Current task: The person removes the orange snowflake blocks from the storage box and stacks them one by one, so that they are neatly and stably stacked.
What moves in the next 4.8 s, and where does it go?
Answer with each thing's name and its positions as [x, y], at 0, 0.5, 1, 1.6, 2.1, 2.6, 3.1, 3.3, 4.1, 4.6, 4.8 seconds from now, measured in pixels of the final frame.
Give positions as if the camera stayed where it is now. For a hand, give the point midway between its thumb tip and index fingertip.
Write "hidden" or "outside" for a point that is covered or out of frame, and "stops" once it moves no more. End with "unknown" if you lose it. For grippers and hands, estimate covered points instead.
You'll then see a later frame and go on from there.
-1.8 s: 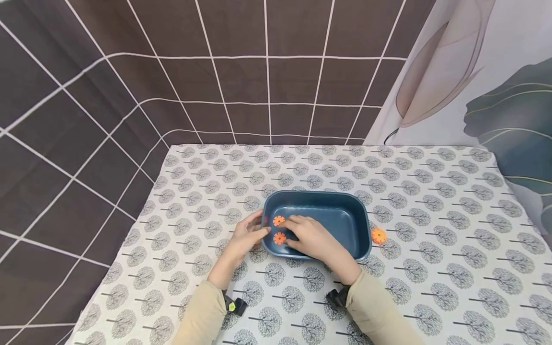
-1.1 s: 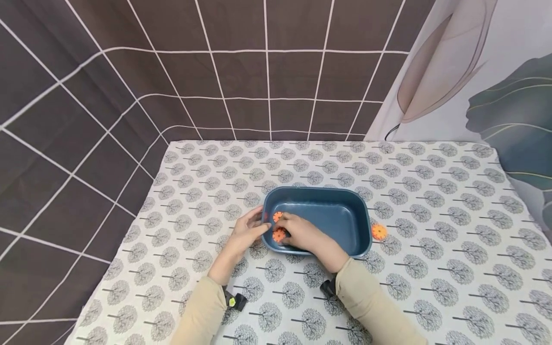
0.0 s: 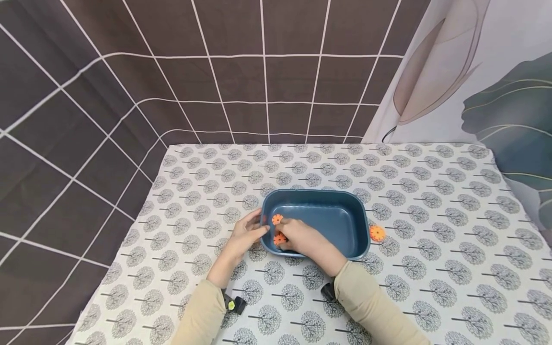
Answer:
orange snowflake block: [279, 240] [287, 235] [303, 235] [329, 232] [347, 224] [361, 220] [375, 221] [377, 224] [379, 230] stops
right hand: [279, 242] [287, 241] [303, 238] [330, 234] [349, 227] [364, 223] [377, 223] [379, 226] [381, 233] stops

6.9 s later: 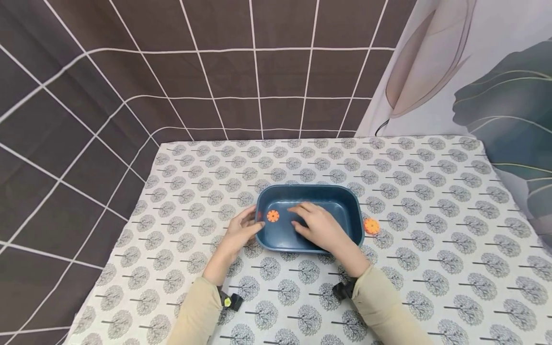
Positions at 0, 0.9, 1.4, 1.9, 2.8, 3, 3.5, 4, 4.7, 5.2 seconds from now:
orange snowflake block: [273, 216] [271, 217] [270, 218] [271, 221] [272, 223] [272, 223] [274, 226] [282, 230] [312, 238] [339, 229]
right hand: [293, 217] [270, 217] [270, 220] [273, 223] [273, 226] [273, 228] [273, 229] [282, 234] [314, 241] [342, 232]

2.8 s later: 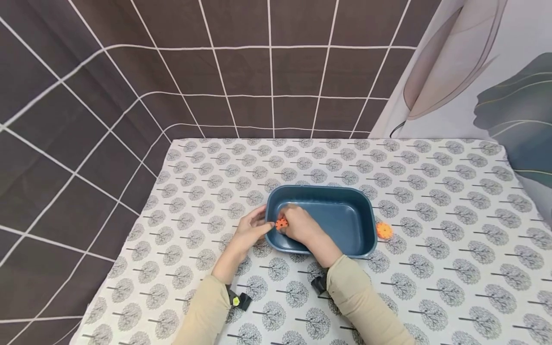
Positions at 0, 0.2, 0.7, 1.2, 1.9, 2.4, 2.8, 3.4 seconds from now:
orange snowflake block: [282, 223] [282, 223] [283, 226] [292, 231] [323, 241] [351, 232] [377, 228] [386, 229]
right hand: [282, 227] [283, 228] [282, 230] [291, 235] [324, 244] [354, 236] [382, 231] [390, 232]

